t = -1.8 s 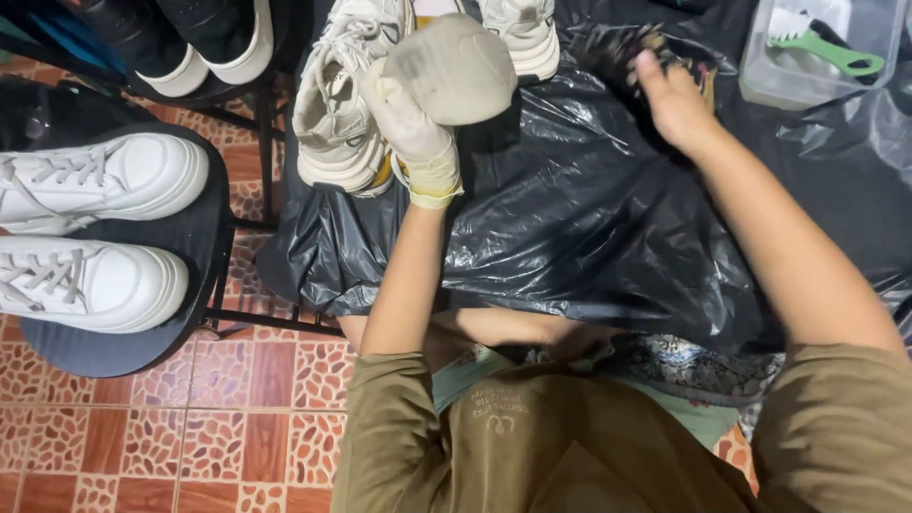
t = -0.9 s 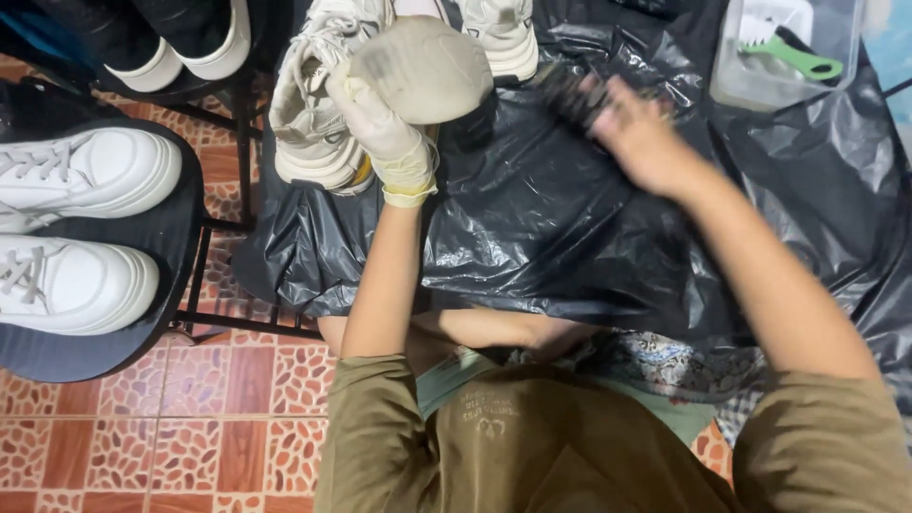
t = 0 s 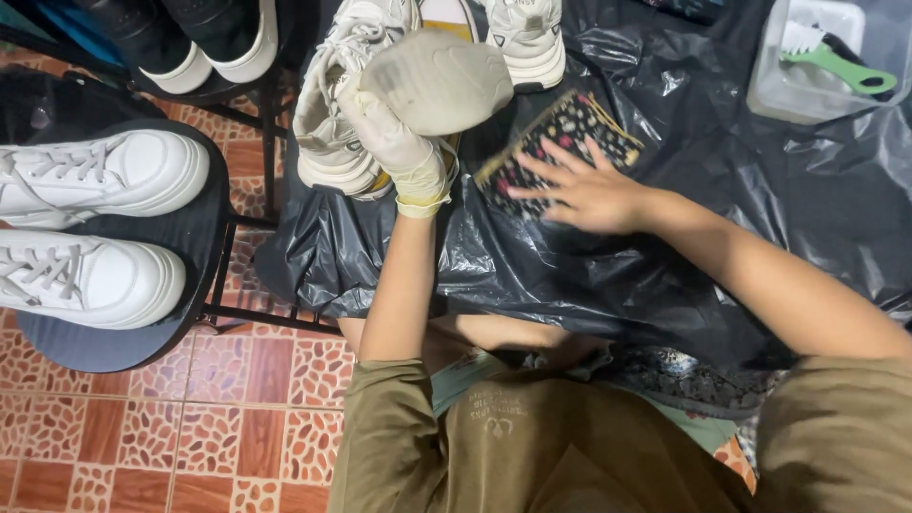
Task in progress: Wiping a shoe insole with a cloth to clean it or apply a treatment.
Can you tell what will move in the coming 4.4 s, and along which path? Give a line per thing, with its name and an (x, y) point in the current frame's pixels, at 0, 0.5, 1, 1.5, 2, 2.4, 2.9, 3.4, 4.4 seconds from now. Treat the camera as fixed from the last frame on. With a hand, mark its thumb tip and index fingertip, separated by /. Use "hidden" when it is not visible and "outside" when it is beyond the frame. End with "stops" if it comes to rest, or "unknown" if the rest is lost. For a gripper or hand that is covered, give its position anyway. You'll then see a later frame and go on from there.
black floral cloth with gold trim: (559, 150) (685, 87) (672, 63) (530, 166) (665, 62) (540, 175) (663, 61) (565, 134) (643, 220)
right hand: (542, 211)/(508, 194) (766, 24)/(722, 15) (638, 99)/(654, 87) (512, 223)/(479, 187) (630, 73)/(638, 70) (516, 236)/(489, 182) (625, 64)/(646, 61) (525, 182)/(506, 146) (689, 196)/(668, 205)

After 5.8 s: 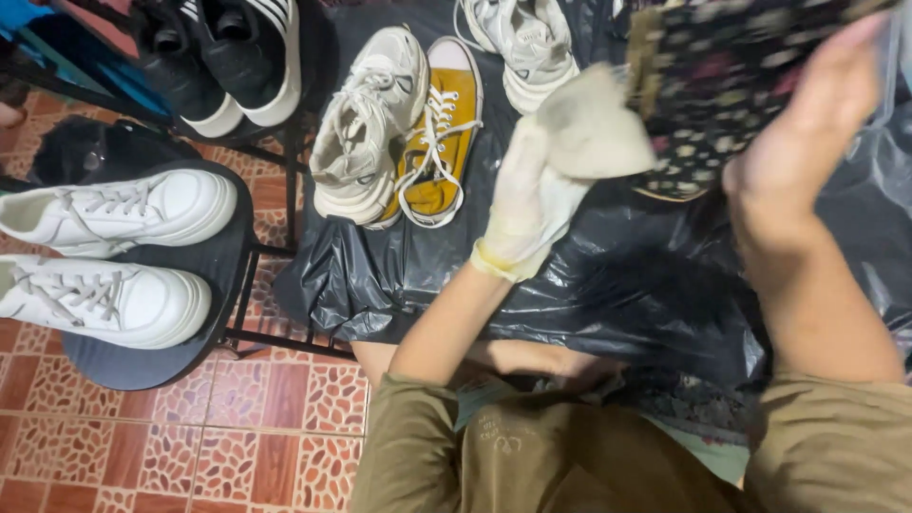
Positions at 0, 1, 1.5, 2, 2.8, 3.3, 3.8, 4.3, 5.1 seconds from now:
off-white shoe insole: (594, 128) (608, 144) (581, 195) (602, 170) (600, 165) (593, 161) (593, 166) (597, 158) (603, 136)
black floral cloth with gold trim: (734, 86) (596, 176) (640, 151) (637, 93) (654, 54) (646, 80) (615, 115) (734, 92) (579, 166)
left hand: (543, 126)/(570, 95) (506, 234)/(499, 197) (583, 257)/(566, 215) (581, 251)/(560, 222) (580, 250)/(560, 220) (578, 243)/(558, 223) (574, 229)/(559, 207) (559, 178)/(537, 196) (543, 204)/(532, 208)
right hand: (857, 41)/(854, 17) (585, 158)/(594, 167) (584, 165)/(577, 148) (645, 86)/(657, 104) (638, 69)/(657, 54) (621, 79)/(635, 71) (636, 106)/(633, 93) (643, 75)/(647, 67) (557, 192)/(522, 175)

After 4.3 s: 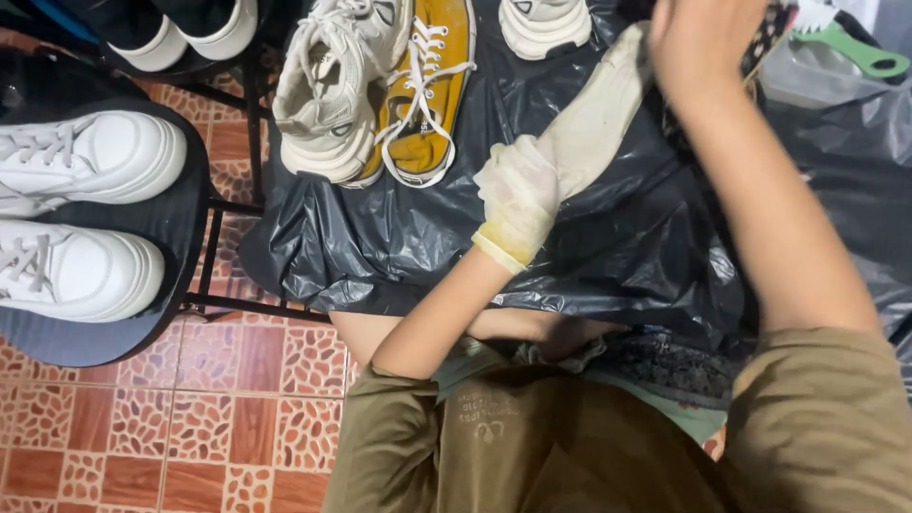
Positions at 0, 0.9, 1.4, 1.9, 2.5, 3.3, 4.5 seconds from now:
off-white shoe insole: (600, 117) (604, 90) (590, 110) (615, 162) (616, 166) (727, 93) (736, 97)
black floral cloth with gold trim: (755, 43) (580, 126) (704, 47) (671, 75) (657, 69) (626, 98) (562, 126)
left hand: (558, 139)/(532, 160) (535, 166)/(523, 170) (552, 161)/(524, 146) (579, 217)/(594, 212) (587, 223)/(580, 205) (567, 228)/(497, 169) (564, 230)/(495, 179)
right hand: (656, 18)/(660, 9) (553, 155)/(515, 135) outside (620, 88)/(580, 73) (575, 103)/(554, 74) (565, 140)/(551, 104) (536, 191)/(509, 155)

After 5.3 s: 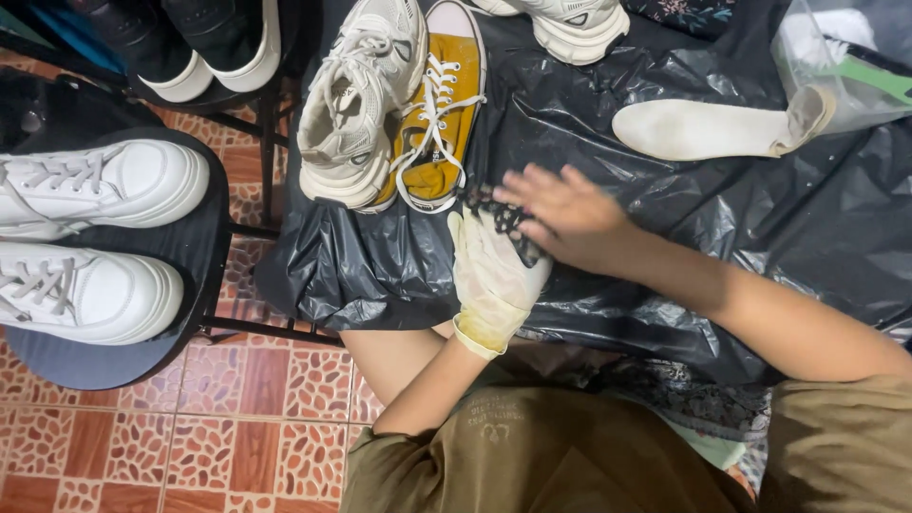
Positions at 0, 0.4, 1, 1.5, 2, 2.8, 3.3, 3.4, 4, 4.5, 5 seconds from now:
off-white shoe insole: (724, 130) (724, 130) (724, 130) (724, 130) (724, 130) (724, 130) (689, 143) (686, 139) (591, 169) (541, 241) (550, 214)
black floral cloth with gold trim: (510, 221) (564, 165) (567, 108) (591, 203) (625, 116) (672, 212) (830, 119) (822, 119) (854, 95) (580, 172) (602, 112)
left hand: (552, 248)/(490, 209) (554, 255)/(501, 207) (547, 248)/(500, 209) (569, 276)/(505, 211) (569, 265)/(487, 203) (558, 299)/(486, 228) (614, 154)/(632, 156) (614, 139)/(622, 151) (529, 149)/(537, 154) (507, 258)/(501, 227) (499, 260)/(496, 243)
right hand: (526, 213)/(512, 187) (573, 152)/(572, 129) (556, 128)/(548, 92) (554, 264)/(552, 235) (617, 153)/(615, 142) (700, 249)/(667, 238) outside outside/(911, 48) (910, 72)/outside (564, 225)/(550, 178) (620, 121)/(629, 118)

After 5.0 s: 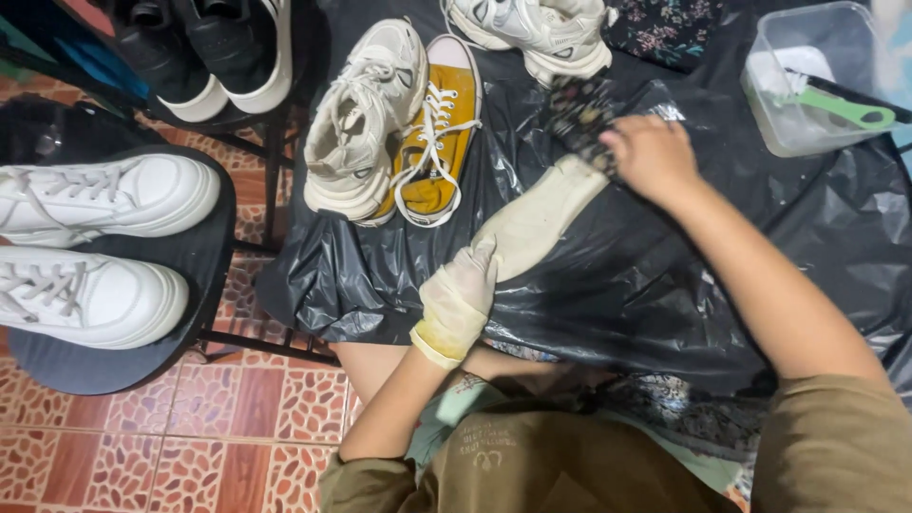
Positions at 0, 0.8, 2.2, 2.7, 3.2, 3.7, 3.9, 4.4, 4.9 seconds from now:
off-white shoe insole: (542, 214) (552, 191) (538, 190) (530, 197) (528, 197) (555, 194) (549, 203) (522, 216) (521, 224)
black floral cloth with gold trim: (591, 125) (653, 114) (648, 200) (636, 210) (653, 202) (657, 188) (676, 171) (552, 225) (626, 191)
left hand: (493, 260)/(490, 244) (583, 240)/(551, 174) (618, 229)/(587, 161) (625, 232)/(589, 158) (628, 226)/(594, 155) (553, 237)/(522, 186) (520, 237)/(504, 203) (491, 258)/(453, 225) (494, 262)/(454, 225)
right hand: (608, 134)/(617, 132) (643, 145)/(632, 115) (633, 161)/(624, 151) (628, 183)/(610, 167) (646, 173)/(621, 149) (659, 172)/(631, 150) (691, 134)/(663, 105) (527, 227)/(489, 217) (607, 178)/(584, 155)

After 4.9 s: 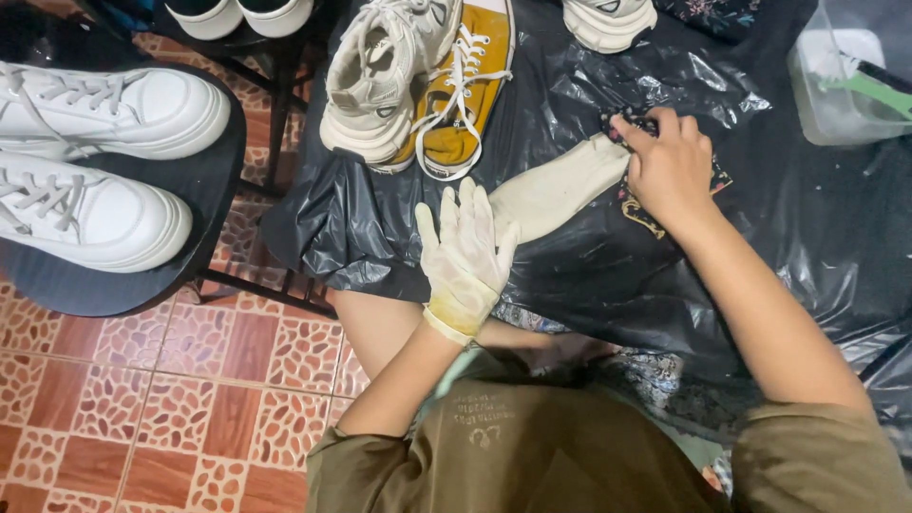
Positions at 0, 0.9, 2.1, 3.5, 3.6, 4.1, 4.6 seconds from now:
off-white shoe insole: (556, 190) (559, 206) (541, 168) (534, 183) (535, 177) stops
black floral cloth with gold trim: (658, 168) (710, 130) (561, 203) (576, 130) (575, 115) (651, 115) (598, 125)
left hand: (518, 228)/(480, 186) (485, 254)/(487, 238) (514, 264)/(478, 218) (514, 258)/(476, 220) (515, 256)/(478, 219) stops
right hand: (640, 153)/(619, 126) (744, 113)/(723, 53) (552, 212)/(527, 203) (573, 151)/(555, 119) (581, 136)/(561, 103) (637, 81)/(651, 62) (605, 144)/(574, 130)

